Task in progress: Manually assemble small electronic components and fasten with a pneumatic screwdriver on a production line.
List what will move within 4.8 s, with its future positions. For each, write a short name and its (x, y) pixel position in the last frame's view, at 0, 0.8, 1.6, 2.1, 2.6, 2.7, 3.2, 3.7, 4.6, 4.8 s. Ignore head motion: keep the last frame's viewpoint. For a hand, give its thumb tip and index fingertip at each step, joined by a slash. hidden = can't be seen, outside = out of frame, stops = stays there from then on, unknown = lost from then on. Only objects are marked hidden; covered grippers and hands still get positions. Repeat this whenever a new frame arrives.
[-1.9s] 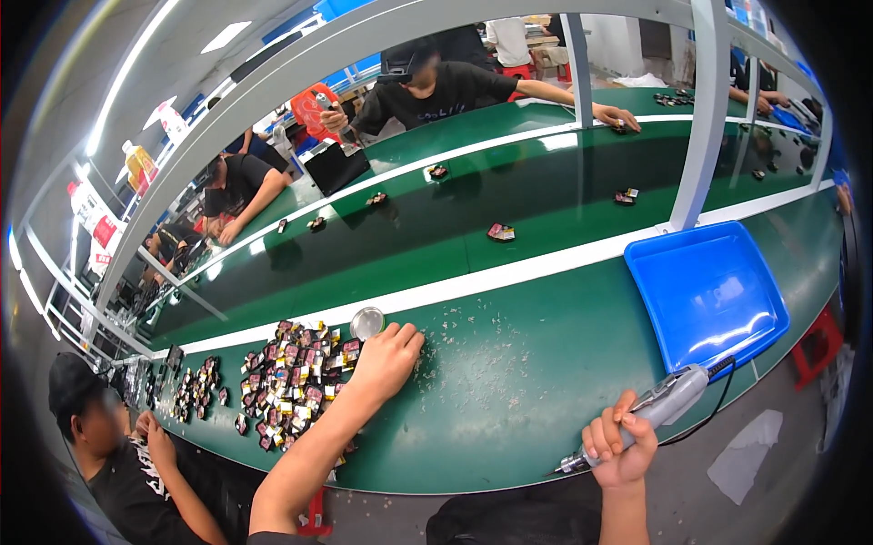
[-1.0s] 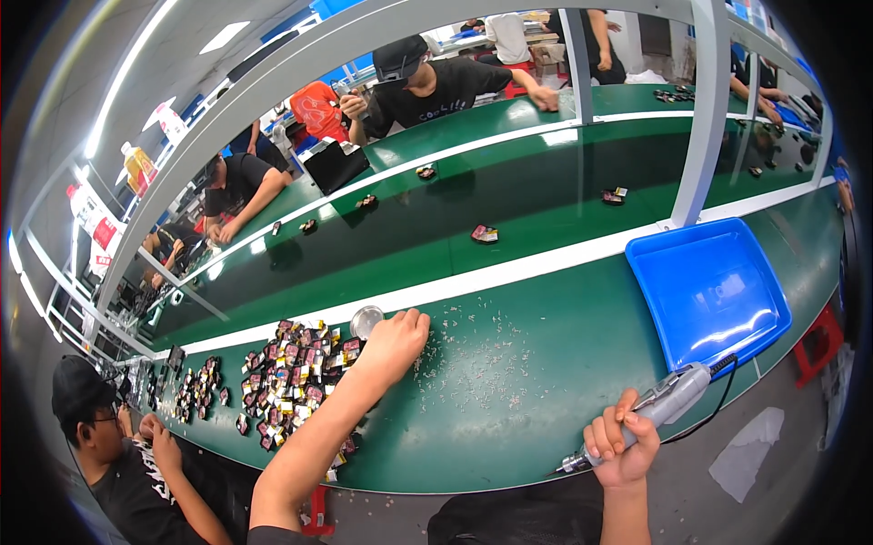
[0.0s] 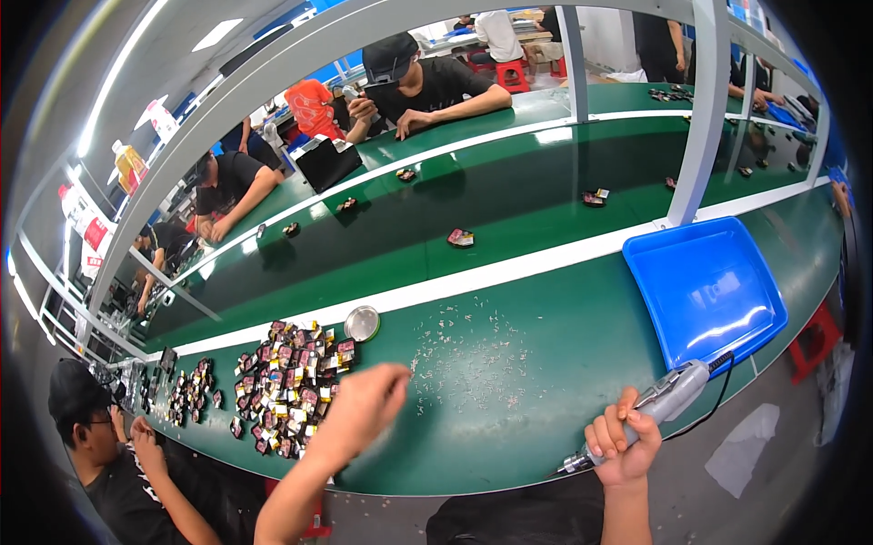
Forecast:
silver powered screwdriver: (657, 405) (666, 455) (662, 472) (662, 470) (661, 469) (662, 467) (670, 466) (665, 469) (658, 474) (656, 473)
left hand: (407, 386)/(405, 377) (492, 484)/(488, 489) (518, 499)/(525, 506) (527, 499)/(531, 507) (533, 505)/(523, 512) (534, 505)/(524, 509) (537, 501)/(531, 499) (531, 492)/(525, 507) (525, 497)/(534, 507) (523, 494)/(532, 507)
right hand: (635, 412)/(627, 413) (665, 445)/(656, 449) (676, 459)/(666, 457) (674, 455)/(665, 455) (670, 459)/(659, 457) (667, 461)/(655, 459) (676, 451)/(666, 451) stops

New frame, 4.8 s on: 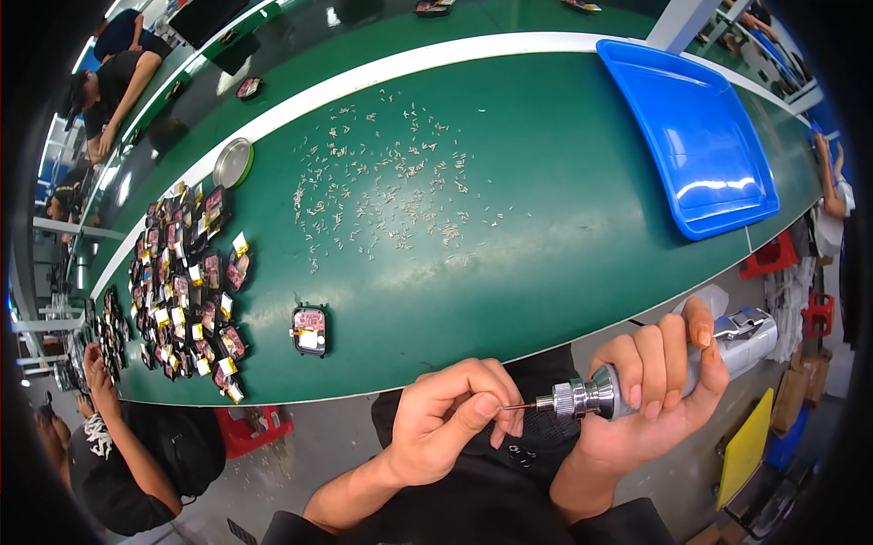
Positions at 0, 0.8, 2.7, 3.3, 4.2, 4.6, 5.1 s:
silver powered screwdriver: (689, 367) (697, 369) (657, 306) (661, 311) (616, 376) (675, 355) (691, 296)
small black module with pink circuit board: (248, 89) (248, 89) (189, 128) (216, 115) (542, 328) (533, 335) (535, 346)
left hand: (490, 397)/(506, 413) (512, 403)/(511, 404) (198, 133)/(183, 123) (228, 127)/(223, 111) (498, 360)/(523, 325) (495, 378)/(511, 335) (499, 391)/(515, 355)
right hand: (716, 337)/(709, 332) (732, 342)/(722, 342) (654, 282)/(645, 286) (644, 294)/(633, 296) (583, 374)/(575, 369) (652, 370)/(638, 371) (715, 281)/(695, 298)

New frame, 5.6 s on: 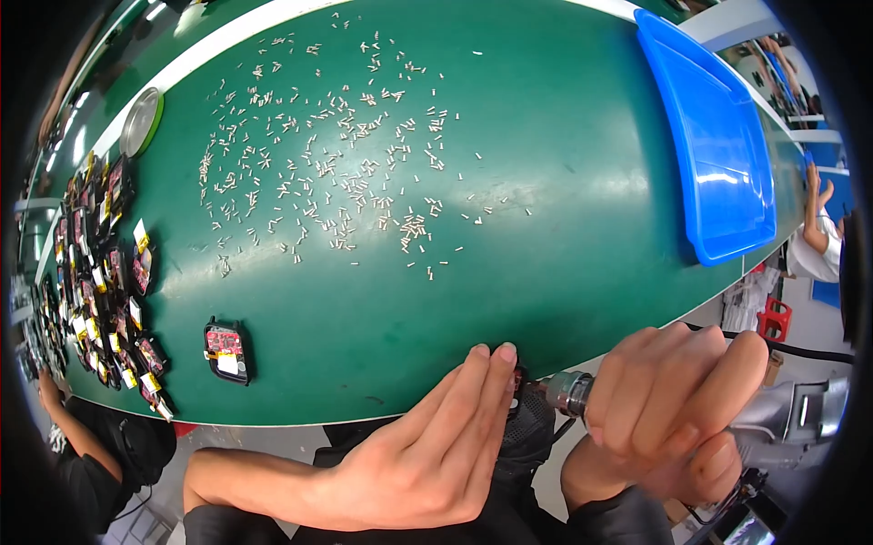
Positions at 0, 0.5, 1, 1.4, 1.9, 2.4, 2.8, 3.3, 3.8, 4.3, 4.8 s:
silver powered screwdriver: (723, 406) (720, 436) (733, 390) (670, 335) (675, 380) (648, 504) (548, 452) (481, 496) outside (662, 332) (664, 323)
small black module with pink circuit board: (514, 388) (524, 380) (440, 421) (48, 316) hidden hidden hidden hidden hidden hidden hidden
small black module with pink circuit board: (226, 350) (226, 350) (226, 350) (226, 350) (298, 346) (396, 382) (400, 386) (398, 388) (390, 368) (49, 331) hidden
left hand: (469, 428)/(483, 381) (479, 415)/(493, 381) (407, 437)/(425, 392) (57, 327)/(43, 303) (306, 377)/(284, 340) (375, 410)/(376, 377) (378, 408)/(370, 374) (381, 409)/(366, 374) (380, 411)/(372, 369) (68, 335)/(48, 315) (206, 123)/(207, 92)
right hand: (706, 458)/(691, 423) (685, 469)/(679, 429) (734, 411)/(716, 389) (670, 316)/(655, 319) (678, 373)/(668, 369) (675, 524)/(661, 495) (617, 484)/(581, 446) (465, 537)/(496, 452) (377, 514)/(415, 457) (660, 309)/(630, 293) (647, 315)/(630, 305)

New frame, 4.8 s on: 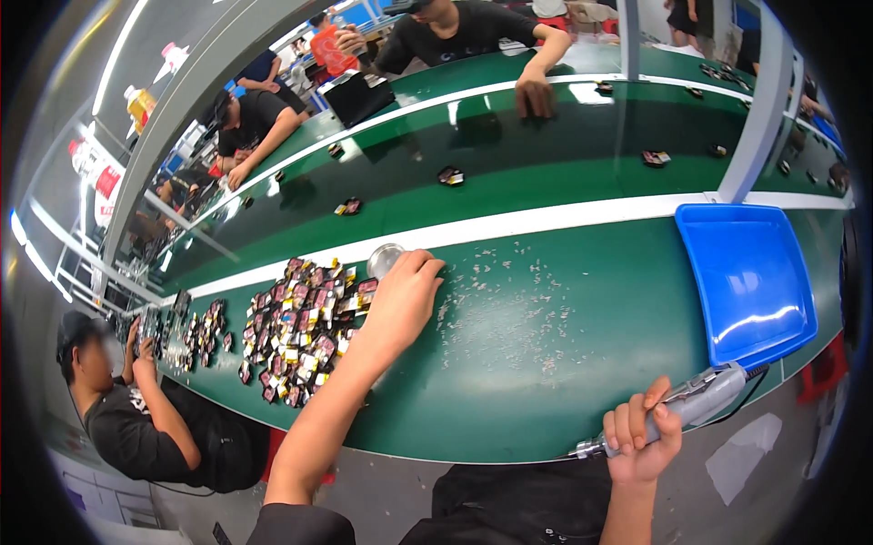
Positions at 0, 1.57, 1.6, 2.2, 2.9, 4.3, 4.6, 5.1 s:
silver powered screwdriver: (675, 410) (701, 444) (702, 443) (697, 439) (703, 437) (712, 420) (695, 450) (665, 465)
small black module with pink circuit board: (656, 158) (656, 158) (656, 158) (656, 158) (656, 158) (645, 202) (654, 399) (656, 409)
left hand: (438, 283)/(441, 265) (553, 463)/(554, 467) (553, 463)/(555, 468) (554, 467)/(558, 473) (562, 468)/(557, 478) (608, 220)/(627, 199) (586, 435)/(619, 408) (590, 441)/(615, 422)
right hand: (664, 406)/(654, 402) (689, 434)/(687, 431) (687, 434)/(685, 431) (682, 426)/(684, 423) (694, 429)/(688, 427) (699, 423)/(690, 421) (684, 453)/(675, 452) (641, 459)/(639, 453)

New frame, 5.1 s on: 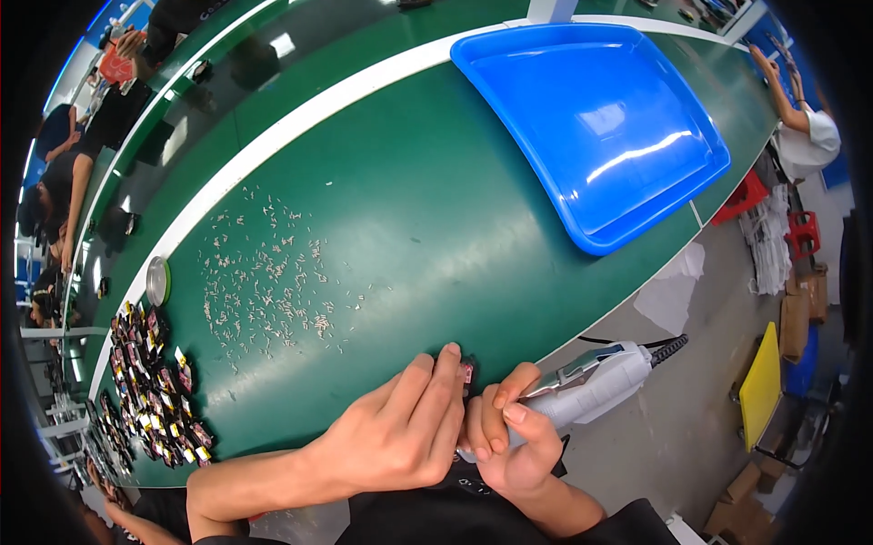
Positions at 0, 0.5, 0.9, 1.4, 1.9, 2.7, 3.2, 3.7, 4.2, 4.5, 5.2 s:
silver powered screwdriver: (552, 402) (656, 379) (607, 343) (557, 360) (607, 349) (576, 314) (569, 326) (568, 335) (522, 435) (536, 487) (546, 492)
small black module with pink circuit board: (465, 375) (437, 370) (435, 361) (439, 376) (357, 399) hidden hidden hidden hidden hidden hidden
left hand: (430, 398)/(447, 368) (417, 418)/(442, 382) (425, 412)/(442, 381) (435, 424)/(446, 383) (414, 424)/(423, 380) (192, 345)/(182, 327) (202, 314)/(194, 312) (243, 390)/(236, 384) (347, 452)/(344, 448) (376, 484)/(369, 480) (370, 512)/(395, 506)
right hand: (511, 405)/(504, 397) (663, 381)/(642, 379) (651, 329)/(618, 341) (513, 387)/(539, 363) (593, 387)/(595, 340) (578, 295)/(563, 302) (570, 312)/(556, 317) (575, 304)/(559, 314) (558, 415)/(533, 421) (600, 484)/(573, 475) (607, 474)/(577, 482)

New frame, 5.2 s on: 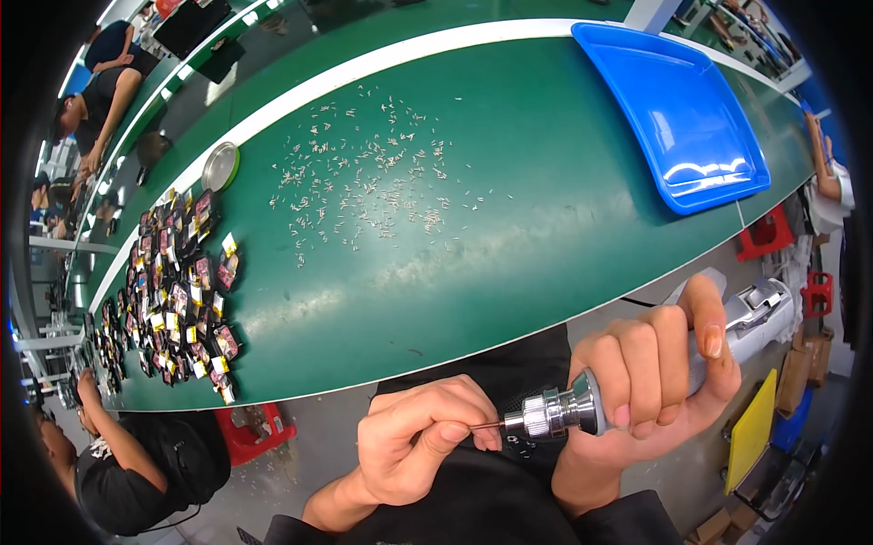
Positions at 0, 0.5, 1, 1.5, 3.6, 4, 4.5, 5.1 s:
silver powered screwdriver: (682, 365) (691, 347) (673, 294) (657, 267) (745, 285) (712, 249) (731, 238) (703, 247)
small black module with pink circuit board: outside outside outside outside (573, 305) (572, 313) (579, 304) (143, 282)
left hand: (469, 423)/(487, 424) (499, 402)/(490, 408) (417, 324)/(426, 302) (361, 47)/(340, 22) (532, 333)/(552, 296) (541, 341)/(555, 293) (538, 343)/(552, 302) (254, 289)/(247, 246)
right hand: (728, 342)/(717, 336) (721, 339)/(707, 335) (686, 270)/(673, 273) (642, 255)/(630, 259) (756, 279)/(734, 285) (738, 231)/(718, 243) (667, 233)/(675, 241) (693, 238)/(685, 239)

